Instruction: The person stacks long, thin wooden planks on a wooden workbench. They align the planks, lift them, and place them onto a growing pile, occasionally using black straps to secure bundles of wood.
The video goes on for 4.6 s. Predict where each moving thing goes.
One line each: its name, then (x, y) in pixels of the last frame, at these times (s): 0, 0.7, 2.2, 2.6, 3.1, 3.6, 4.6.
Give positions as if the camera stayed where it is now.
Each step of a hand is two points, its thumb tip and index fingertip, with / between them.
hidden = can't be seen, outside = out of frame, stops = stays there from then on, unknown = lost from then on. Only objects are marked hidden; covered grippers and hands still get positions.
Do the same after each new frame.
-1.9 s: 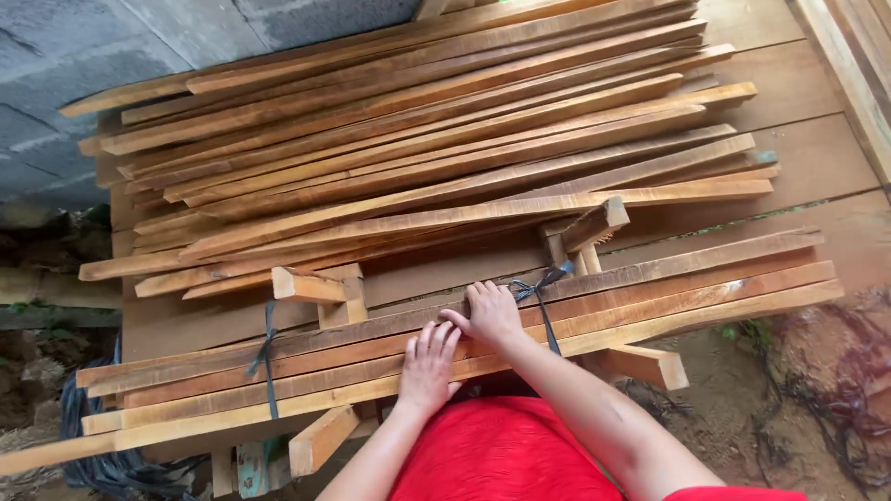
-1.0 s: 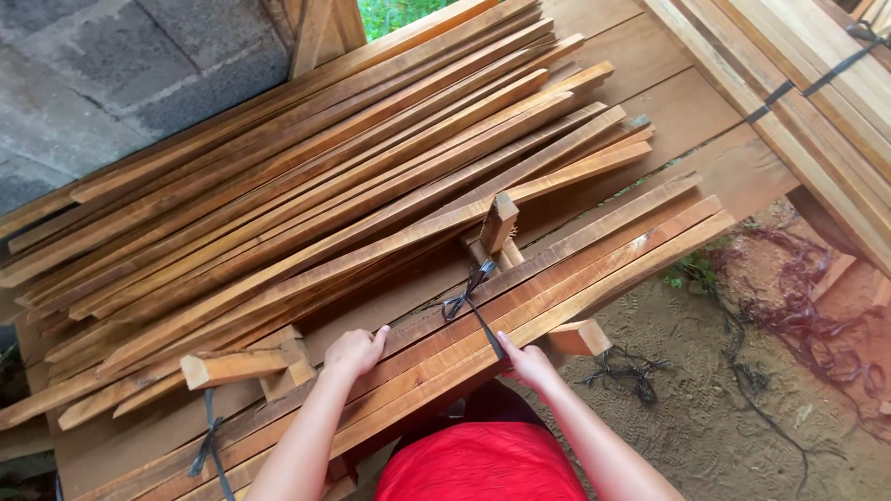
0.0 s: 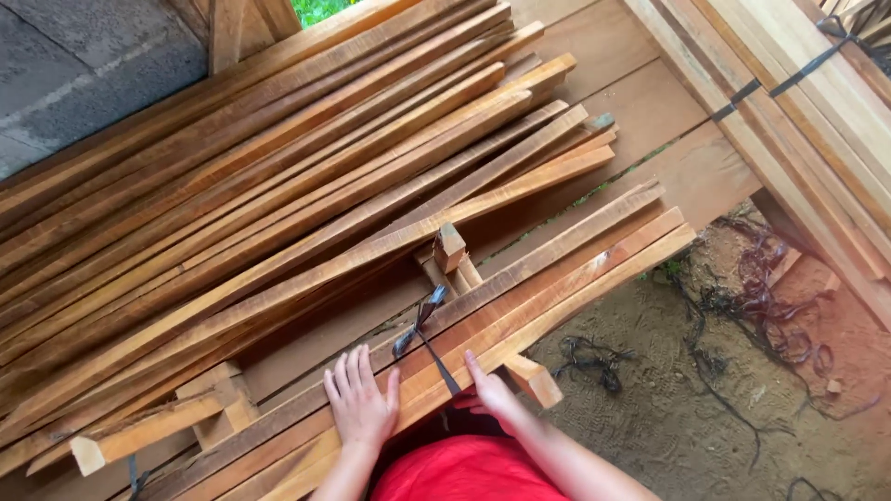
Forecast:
bundle of wooden planks tied with black straps: (348, 417) (359, 412) (337, 422) (314, 443) (308, 437) (304, 444) (287, 468)
left hand: (392, 371)/(363, 348) (417, 400)/(385, 366) outside outside outside outside outside
right hand: (470, 356)/(460, 383) (373, 355)/(377, 342) outside/(151, 485) outside/(182, 486) outside/(178, 476) outside/(166, 485) outside/(145, 493)

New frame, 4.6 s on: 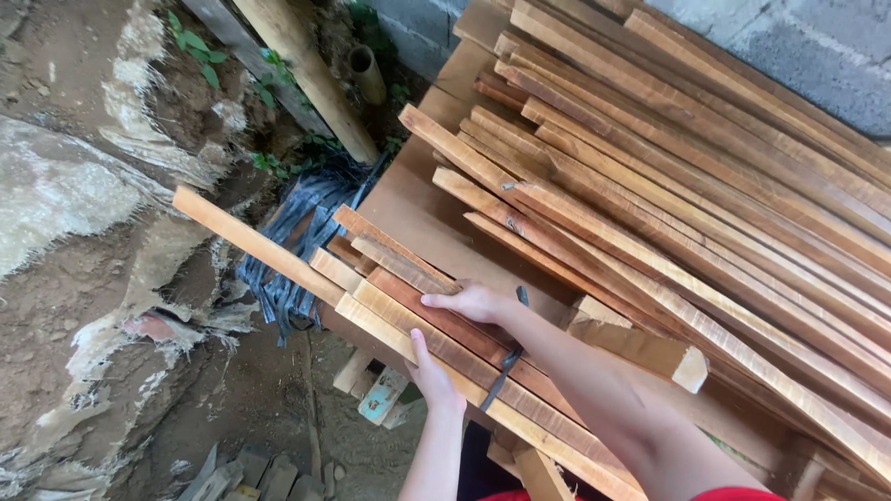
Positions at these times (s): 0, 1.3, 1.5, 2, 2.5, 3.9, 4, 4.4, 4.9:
bundle of wooden planks tied with black straps: (620, 466) (654, 472) (654, 472) (670, 479) (667, 477) (692, 494) (686, 489) (690, 492) (694, 495)
left hand: (414, 329)/(411, 331) (594, 431)/(563, 428) (599, 435)/(566, 427) (599, 442)/(564, 432) (593, 431)/(556, 437) outside/(729, 460) outside/(723, 458) outside/(724, 458) outside/(724, 472)
right hand: (427, 302)/(453, 289) (645, 428)/(642, 405) (638, 428)/(637, 405) (681, 478)/(696, 439) outside/(728, 469) outside/(789, 486) outside/(788, 483) outside/(771, 489) outside

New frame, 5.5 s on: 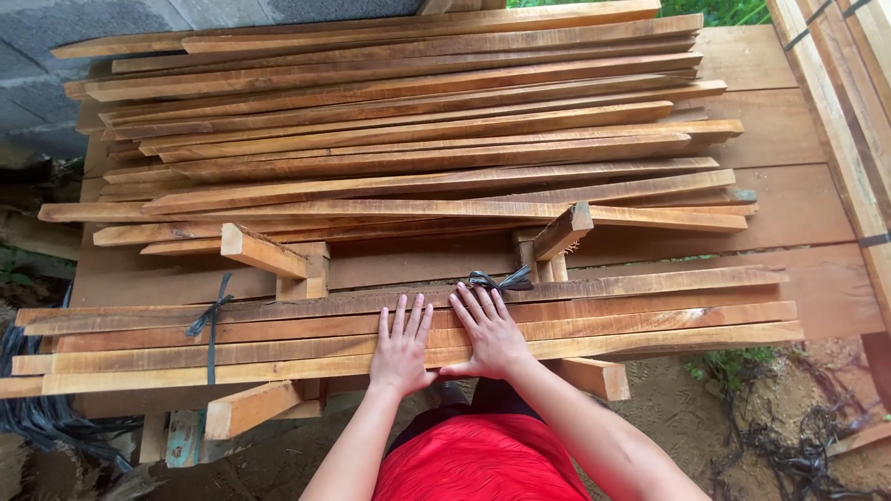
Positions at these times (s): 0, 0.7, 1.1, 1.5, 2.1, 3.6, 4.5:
bundle of wooden planks tied with black straps: (415, 331) (397, 326) (396, 328) (404, 334) (398, 337) (425, 318) (565, 341)
left hand: (440, 374)/(427, 304) (445, 373)/(411, 331) (391, 379)/(369, 385) (332, 369)/(349, 370) (327, 378)/(345, 367) (321, 368)/(337, 352) (439, 392)/(431, 354)
right hand: (442, 374)/(455, 293) (512, 310)/(519, 271) (494, 294)/(494, 251) (474, 308)/(480, 284) (467, 309)/(477, 296) (498, 275)/(519, 260) (683, 314)/(680, 288)

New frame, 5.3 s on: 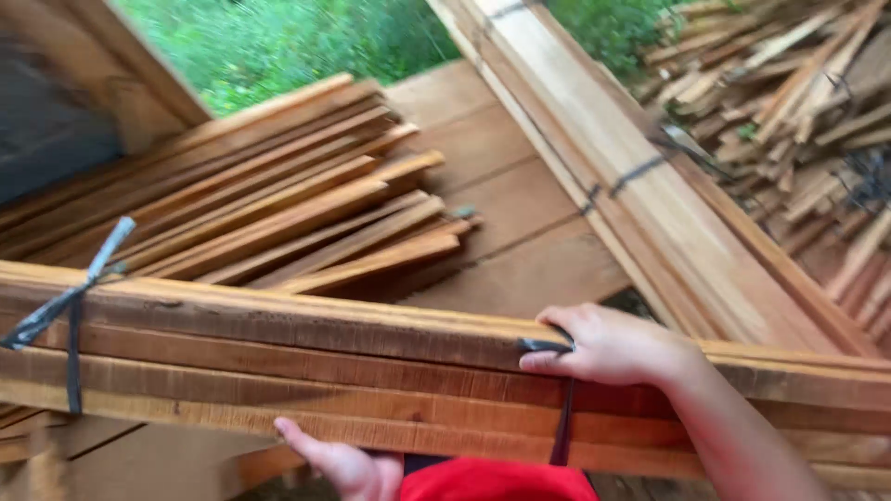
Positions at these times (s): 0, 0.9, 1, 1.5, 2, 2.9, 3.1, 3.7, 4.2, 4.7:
bundle of wooden planks tied with black straps: (404, 383) (628, 216) (609, 195) (588, 183) (581, 176) (602, 74) (598, 83) (606, 74) (605, 74) (593, 80)
left hand: (275, 437)/(294, 390) (631, 144)/(616, 154) (624, 131)/(611, 142) (619, 107)/(573, 132) (636, 234)/(601, 236) (712, 241)/(665, 233) (706, 244)/(664, 236) (703, 250)/(664, 242) (697, 250)/(657, 244) (692, 246)/(652, 239)
right hand: (528, 366)/(539, 335) (789, 218)/(767, 248) (774, 204)/(751, 234) (724, 186)/(717, 189) (736, 237)/(718, 240) (791, 257)/(763, 239) (784, 263)/(761, 246) (790, 268)/(769, 250) (789, 265)/(764, 249) (767, 265)/(750, 250)

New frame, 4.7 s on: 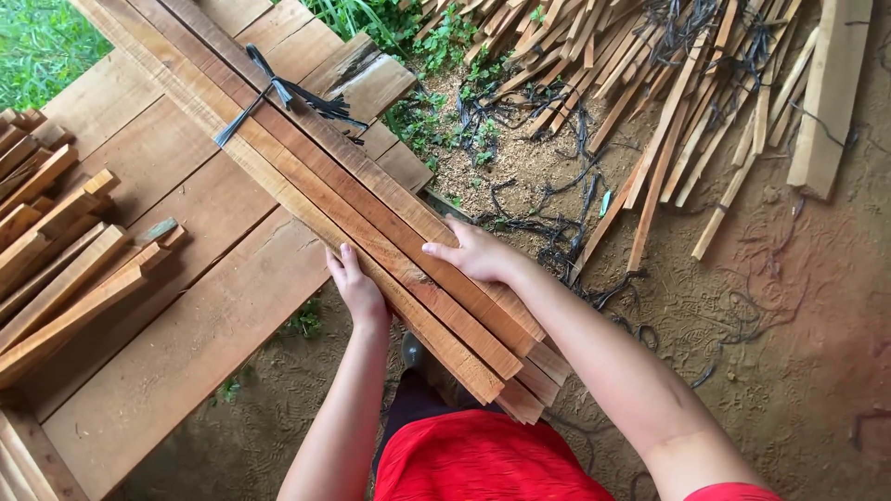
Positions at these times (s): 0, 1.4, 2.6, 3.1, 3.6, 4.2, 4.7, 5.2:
bundle of wooden planks tied with black straps: (198, 67) (197, 77) (307, 61) stops
left hand: (343, 248)/(332, 237) (340, 253)/(336, 251) (193, 419)/(173, 398) outside outside outside outside outside
right hand: (423, 248)/(451, 213) (430, 242)/(459, 214) (272, 318)/(287, 261) (9, 493)/(2, 434) outside outside outside outside

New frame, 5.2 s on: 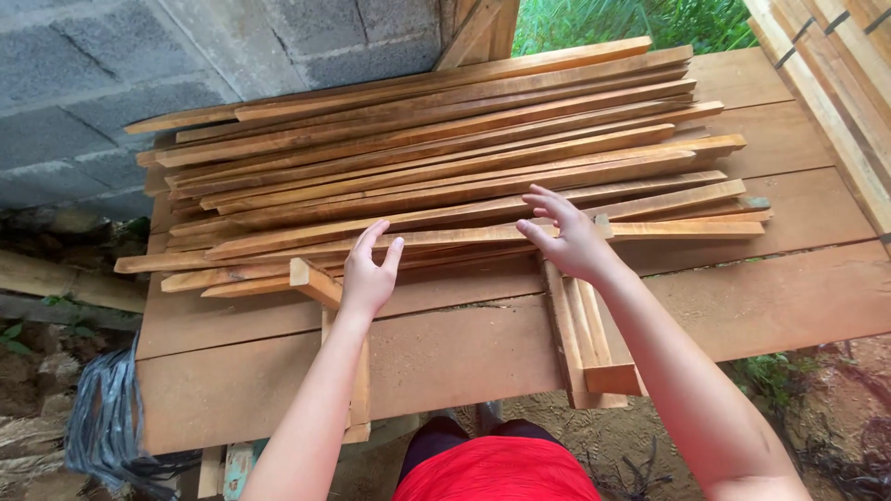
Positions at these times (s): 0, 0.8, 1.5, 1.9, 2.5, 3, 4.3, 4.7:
left hand: (400, 240)/(387, 222) (421, 250)/(400, 220) (419, 256)/(403, 216) (416, 247)/(398, 212) (373, 133)/(360, 113) (367, 138)/(363, 113) (362, 119)/(356, 82) (359, 131)/(357, 93)
right hand: (519, 226)/(524, 198) (482, 244)/(498, 208) (496, 242)/(498, 202) (493, 232)/(498, 198) (488, 112)/(496, 86) (509, 114)/(513, 88) (510, 94)/(509, 55) (532, 109)/(530, 77)

